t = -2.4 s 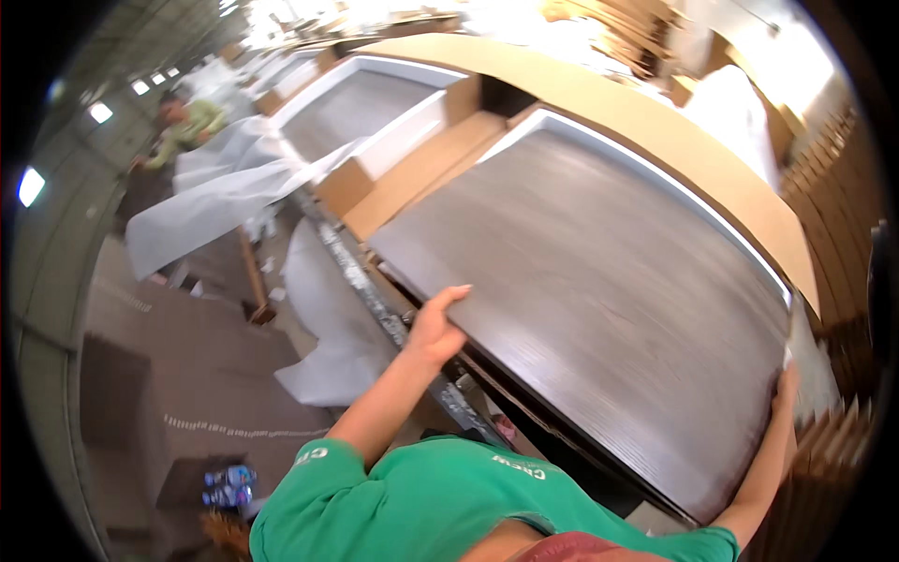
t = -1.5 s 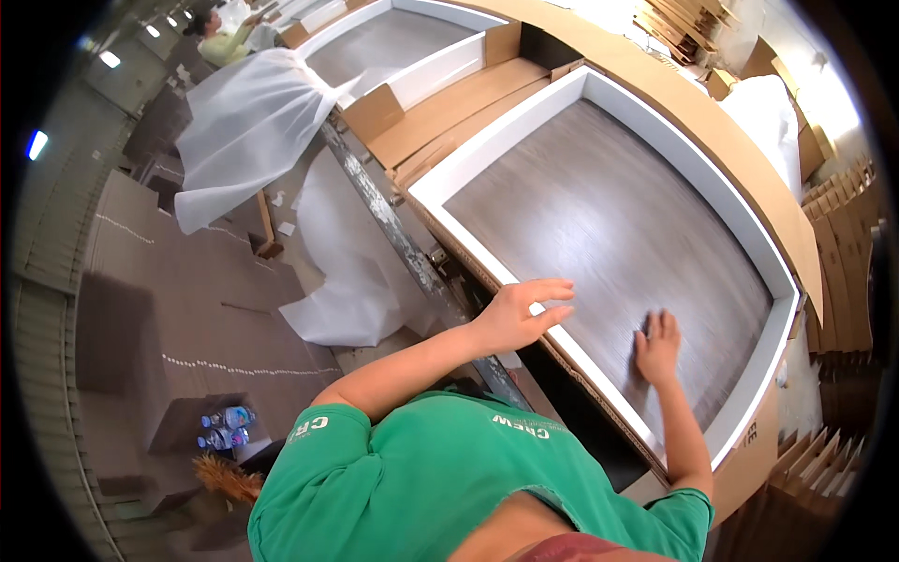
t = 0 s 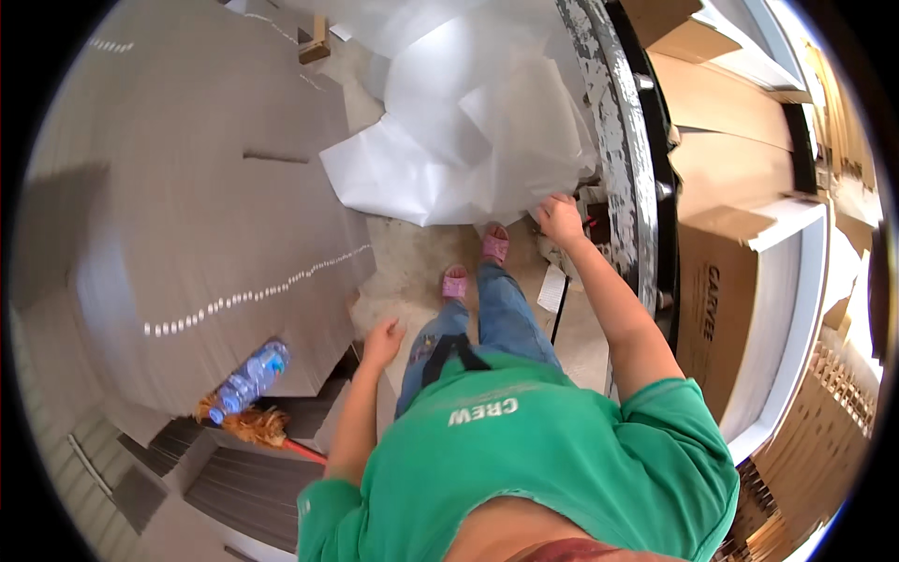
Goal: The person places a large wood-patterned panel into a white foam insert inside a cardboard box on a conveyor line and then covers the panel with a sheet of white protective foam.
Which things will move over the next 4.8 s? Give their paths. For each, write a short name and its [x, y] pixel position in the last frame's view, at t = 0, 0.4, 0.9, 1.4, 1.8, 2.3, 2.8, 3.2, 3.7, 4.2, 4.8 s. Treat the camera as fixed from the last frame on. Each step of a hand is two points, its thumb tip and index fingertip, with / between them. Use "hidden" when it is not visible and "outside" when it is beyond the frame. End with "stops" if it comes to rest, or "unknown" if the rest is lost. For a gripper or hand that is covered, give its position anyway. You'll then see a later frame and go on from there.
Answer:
white protective foam sheet: [499, 119] [499, 119] [512, 84] [499, 113] [469, 136] [494, 129] [471, 127] [447, 118] [438, 156] [439, 153] [397, 179]
left hand: [403, 330]/[396, 322] [438, 348]/[433, 344] [448, 300]/[442, 297] [476, 186]/[463, 169] [436, 211]/[444, 218] [404, 158]/[393, 130] [435, 174]/[445, 181] [432, 152]/[459, 164] [426, 249]/[435, 242] [395, 240]/[406, 235] [333, 323]/[344, 316]
right hand: [540, 208]/[540, 200] [503, 146]/[499, 137] [512, 119]/[519, 117] [526, 200]/[530, 184] [531, 211]/[530, 212] [675, 227]/[672, 219] [520, 198]/[531, 173] [468, 205]/[470, 195] [472, 209]/[462, 206] [480, 206]/[471, 211] [599, 107]/[628, 98]

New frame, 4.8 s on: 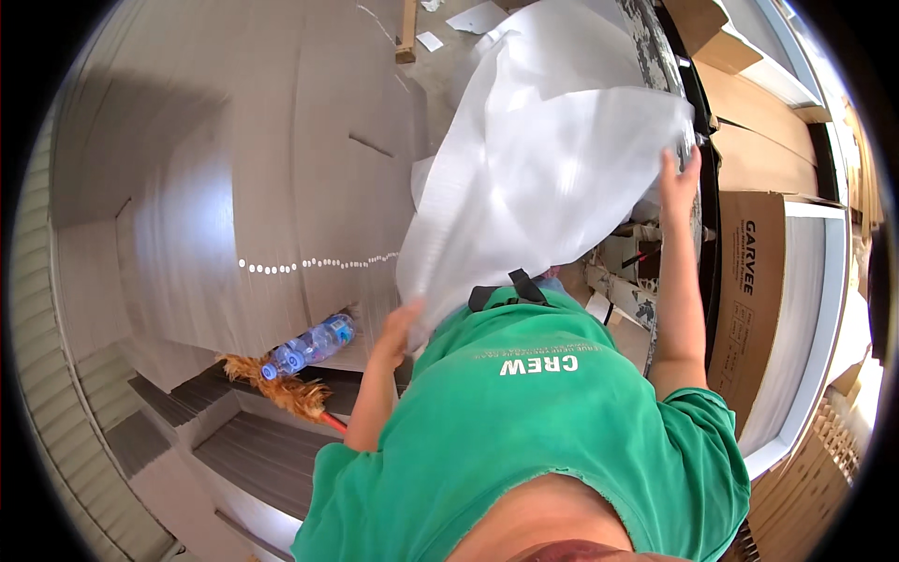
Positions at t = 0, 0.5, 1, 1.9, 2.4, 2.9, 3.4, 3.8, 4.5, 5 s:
white protective foam sheet: [534, 176] [539, 182] [540, 239] [530, 188] [601, 310] [765, 329] [756, 292] [730, 285] [711, 276] [692, 266]
left hand: [415, 302]/[423, 299] [577, 318]/[578, 304] [491, 243]/[476, 212] [407, 236]/[410, 225] [588, 114]/[603, 114] unknown
right hand: [667, 151]/[688, 147] [572, 277]/[556, 260] [673, 383]/[673, 367] [551, 398]/[548, 395] [644, 551]/[662, 539] [769, 557]/[766, 561] [796, 442]/[794, 442] [798, 413]/[795, 419] [756, 409]/[759, 410] [756, 405]/[754, 405]

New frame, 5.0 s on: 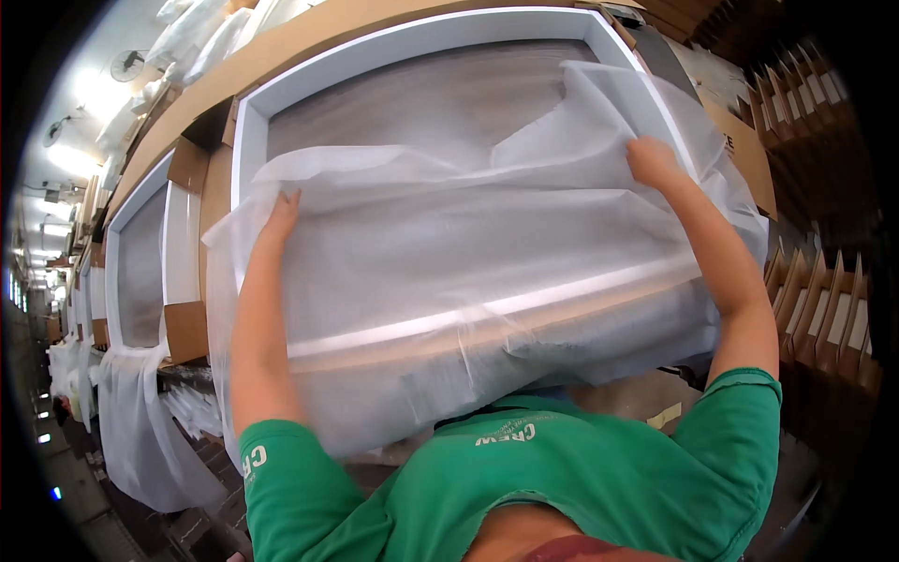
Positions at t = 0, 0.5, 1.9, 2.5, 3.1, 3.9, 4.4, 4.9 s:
white protective foam sheet: [485, 281] [477, 284] [485, 293] [469, 286] [373, 383] stops
left hand: [314, 187]/[302, 196] [304, 193]/[292, 196] [298, 213]/[288, 213] [317, 280]/[305, 268] [382, 442]/[367, 438] outside outside outside
right hand: [647, 171]/[648, 169] [656, 187]/[649, 171] [642, 183]/[644, 178] [634, 187]/[635, 186] [557, 109]/[555, 107] outside outside outside

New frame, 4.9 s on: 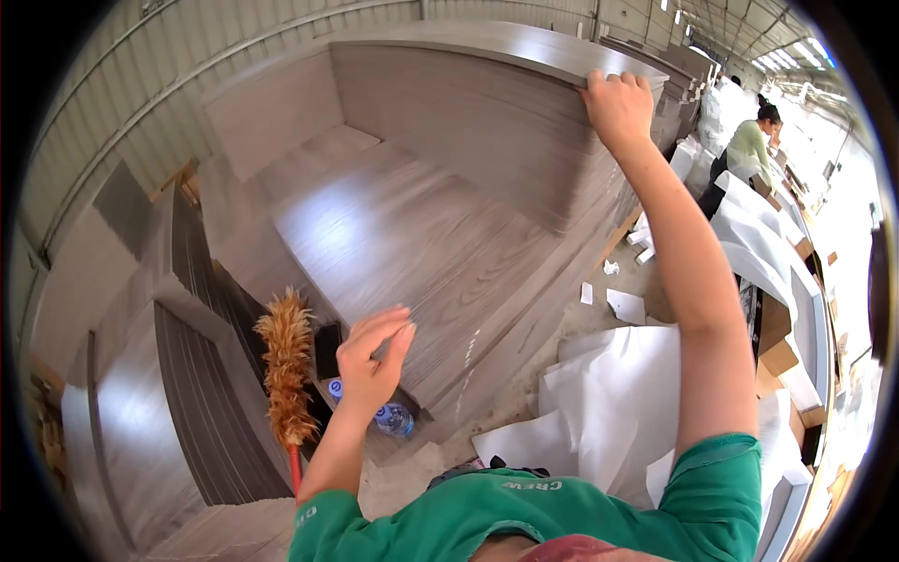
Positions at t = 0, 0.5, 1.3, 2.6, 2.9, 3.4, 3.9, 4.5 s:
grey wood-patterned panel: [499, 45] [614, 105] [710, 314] [755, 545] [752, 547] [742, 546] [741, 544] [746, 539]
left hand: [407, 330]/[406, 324] [378, 62]/[414, 85] [340, 130]/[371, 113] [797, 459]/[797, 456] [796, 469]/[795, 467] [786, 461]/[784, 459] [791, 461]/[783, 470] [746, 546]/[752, 539]
right hand: [592, 90]/[608, 92] [769, 273]/[787, 252] [810, 319]/[806, 336] unknown

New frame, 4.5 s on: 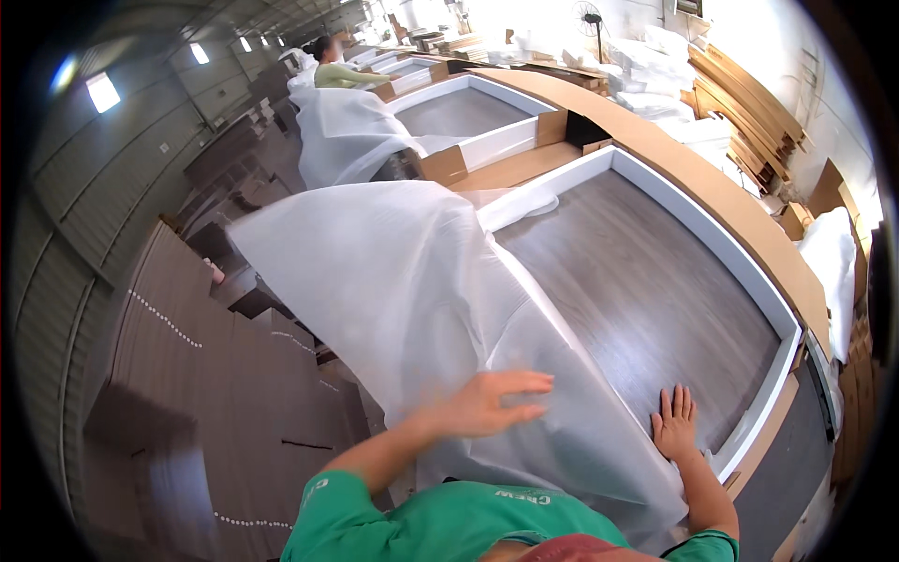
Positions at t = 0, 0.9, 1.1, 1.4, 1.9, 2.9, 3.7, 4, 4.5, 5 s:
open cardboard box with white foam insert: [646, 295] [646, 295] [646, 295] [646, 295] [646, 295] [648, 312] [625, 355] [629, 354] [642, 348] [652, 346]
left hand: [538, 415]/[549, 390] [463, 499]/[467, 479] [448, 520]/[457, 503] [413, 535]/[418, 526] [435, 561]/[441, 546] [687, 505]/[706, 473] [638, 537]/[631, 525] [630, 542]/[626, 533] [633, 540]/[630, 529] [652, 535]/[646, 525]
right hand: [657, 416]/[668, 391] [694, 425]/[702, 407] [631, 536]/[644, 526] outside/[485, 557] outside outside [787, 341]/[796, 332] [787, 351]/[794, 337] [783, 373]/[794, 355] [788, 387]/[808, 378]

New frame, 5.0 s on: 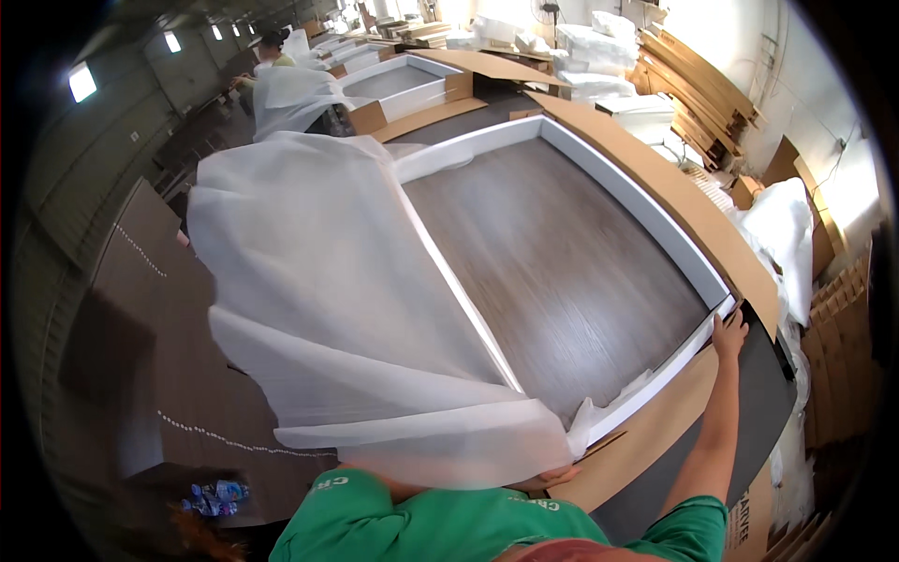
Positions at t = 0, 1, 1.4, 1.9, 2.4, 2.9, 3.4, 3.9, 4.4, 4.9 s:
open cardboard box with white foam insert: [548, 274] [570, 290] stops
left hand: [556, 460]/[546, 447] [448, 554]/[448, 541] [395, 523]/[393, 512] [412, 519]/[408, 508] outside outside outside outside outside outside/[657, 559]
right hand: [719, 318]/[742, 309] [537, 555]/[547, 544] outside outside outside outside outside outside outside/[687, 561] outside

